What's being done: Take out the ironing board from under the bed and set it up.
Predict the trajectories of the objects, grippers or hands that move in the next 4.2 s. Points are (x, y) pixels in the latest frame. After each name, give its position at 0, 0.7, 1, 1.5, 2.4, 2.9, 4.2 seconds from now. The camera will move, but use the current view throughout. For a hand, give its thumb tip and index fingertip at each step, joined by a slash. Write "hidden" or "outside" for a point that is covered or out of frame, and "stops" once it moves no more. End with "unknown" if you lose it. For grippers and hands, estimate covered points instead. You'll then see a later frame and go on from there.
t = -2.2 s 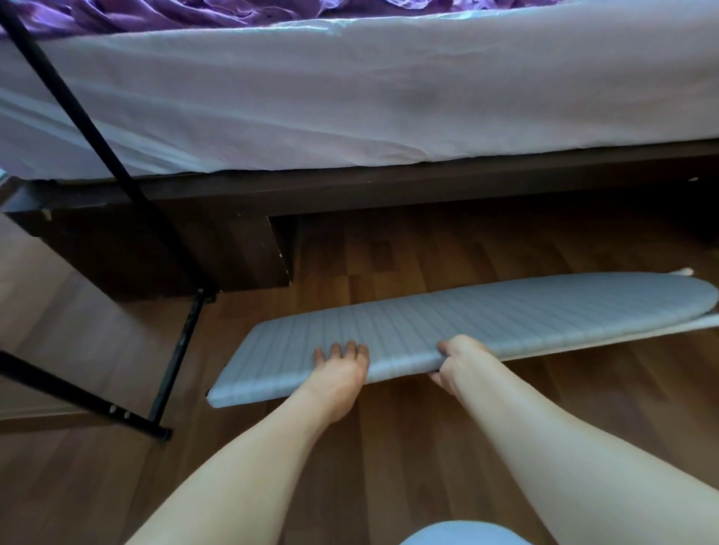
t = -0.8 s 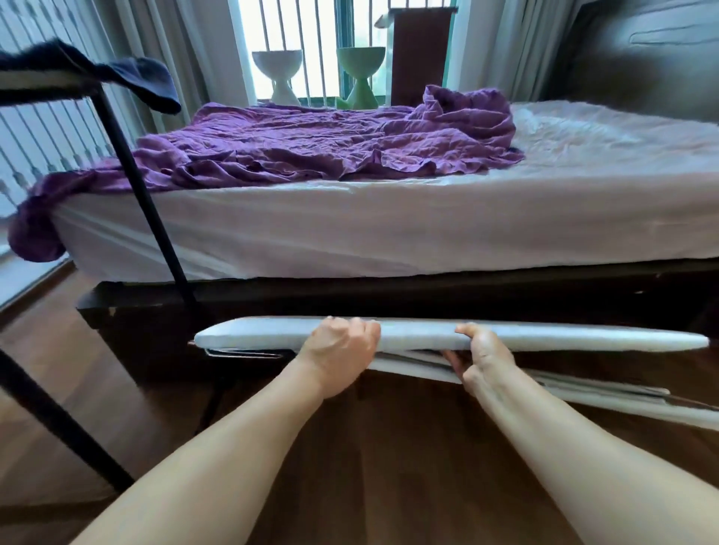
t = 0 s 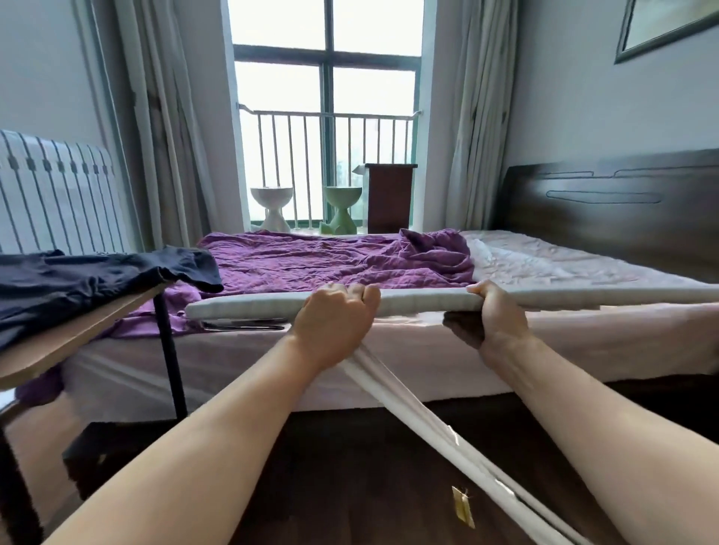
grey ironing board: (444, 300) (460, 250) (463, 230) (460, 230) (507, 172) (466, 191) (442, 238)
left hand: (342, 315)/(353, 314) (360, 251)/(377, 243) (362, 300)/(342, 275) (386, 290)/(362, 263) (457, 245)/(451, 222) (500, 259)/(493, 239) (404, 256)/(404, 256)
right hand: (466, 288)/(457, 293) (479, 237)/(480, 240) (482, 213)/(496, 218) (482, 213)/(493, 219) (553, 146)/(558, 146) (502, 172)/(506, 174) (468, 229)/(473, 235)

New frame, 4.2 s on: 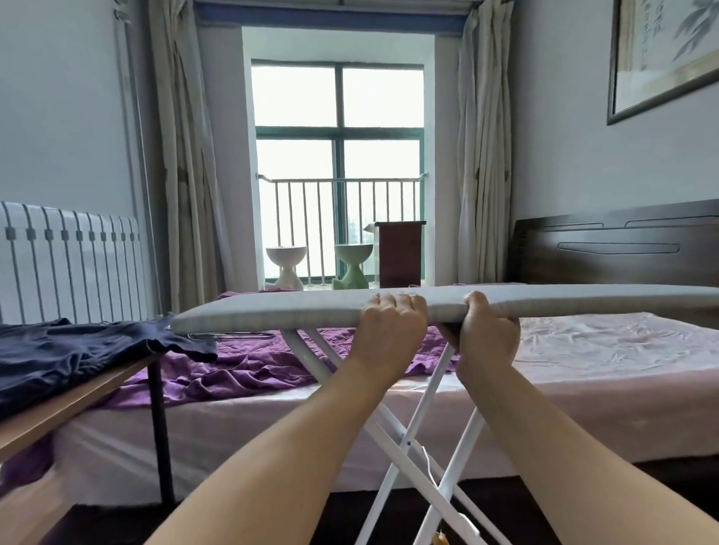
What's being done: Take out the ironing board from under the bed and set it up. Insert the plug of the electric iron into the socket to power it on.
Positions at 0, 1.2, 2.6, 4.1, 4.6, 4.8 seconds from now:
grey ironing board: (438, 305) (435, 307) (471, 287) stops
left hand: (397, 325)/(398, 324) (392, 331)/(398, 321) (446, 327)/(431, 312) (535, 81)/(517, 103) outside outside
right hand: (463, 295)/(469, 302) (446, 318)/(445, 295) (463, 325)/(473, 312) (585, 76)/(607, 87) outside outside

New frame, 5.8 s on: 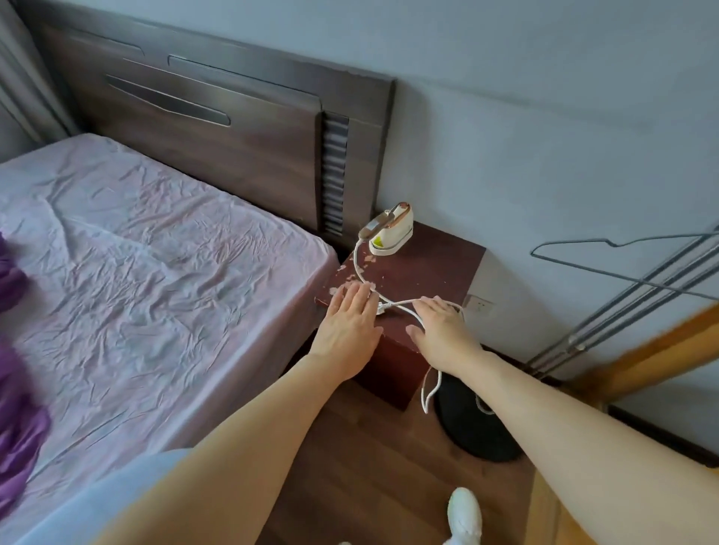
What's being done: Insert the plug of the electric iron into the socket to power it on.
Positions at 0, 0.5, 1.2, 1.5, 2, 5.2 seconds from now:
white iron plug: (381, 308) (379, 308) (475, 308) (511, 307) (486, 315) (480, 311)
left hand: (380, 316)/(376, 278) (364, 306)/(364, 282) (487, 330)/(492, 298) (494, 341)/(499, 321) (481, 323)/(476, 317) unknown
right hand: (408, 323)/(413, 296) (395, 305)/(397, 299) unknown

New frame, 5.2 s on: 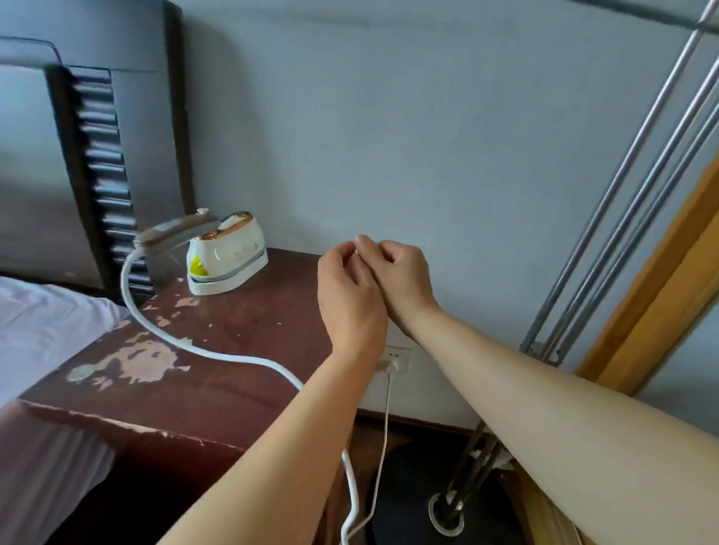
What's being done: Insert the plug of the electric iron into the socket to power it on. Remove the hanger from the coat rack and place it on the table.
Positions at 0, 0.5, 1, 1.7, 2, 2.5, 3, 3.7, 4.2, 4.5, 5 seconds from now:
wire clothes hanger: (657, 13) (657, 13) (657, 13) outside outside outside hidden hidden hidden hidden hidden
right hand: (357, 239)/(356, 267) (202, 27)/(208, 111) unknown

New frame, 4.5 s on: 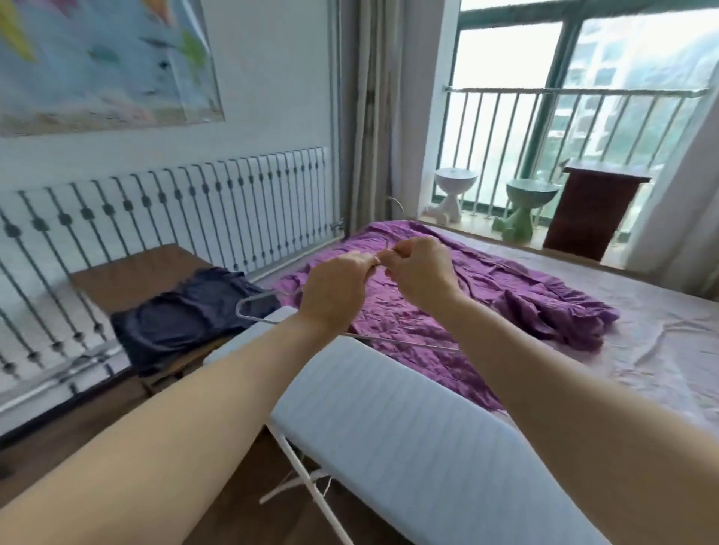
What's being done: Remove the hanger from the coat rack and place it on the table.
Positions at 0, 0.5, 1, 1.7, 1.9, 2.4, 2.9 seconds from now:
wire clothes hanger: (371, 307) (154, 287) (95, 257) (67, 244) (91, 253) (130, 281) (157, 304)
left hand: (374, 260)/(376, 259) (123, 245)/(133, 247) (66, 212)/(80, 221) (34, 207)/(44, 214) (53, 213)/(65, 220) (96, 238)/(111, 242) (129, 255)/(139, 258)
right hand: (381, 249)/(385, 270) (131, 232)/(143, 251) (73, 208)/(81, 220) (40, 204)/(39, 208) (61, 210)/(69, 217) (103, 235)/(105, 239) (135, 255)/(137, 258)

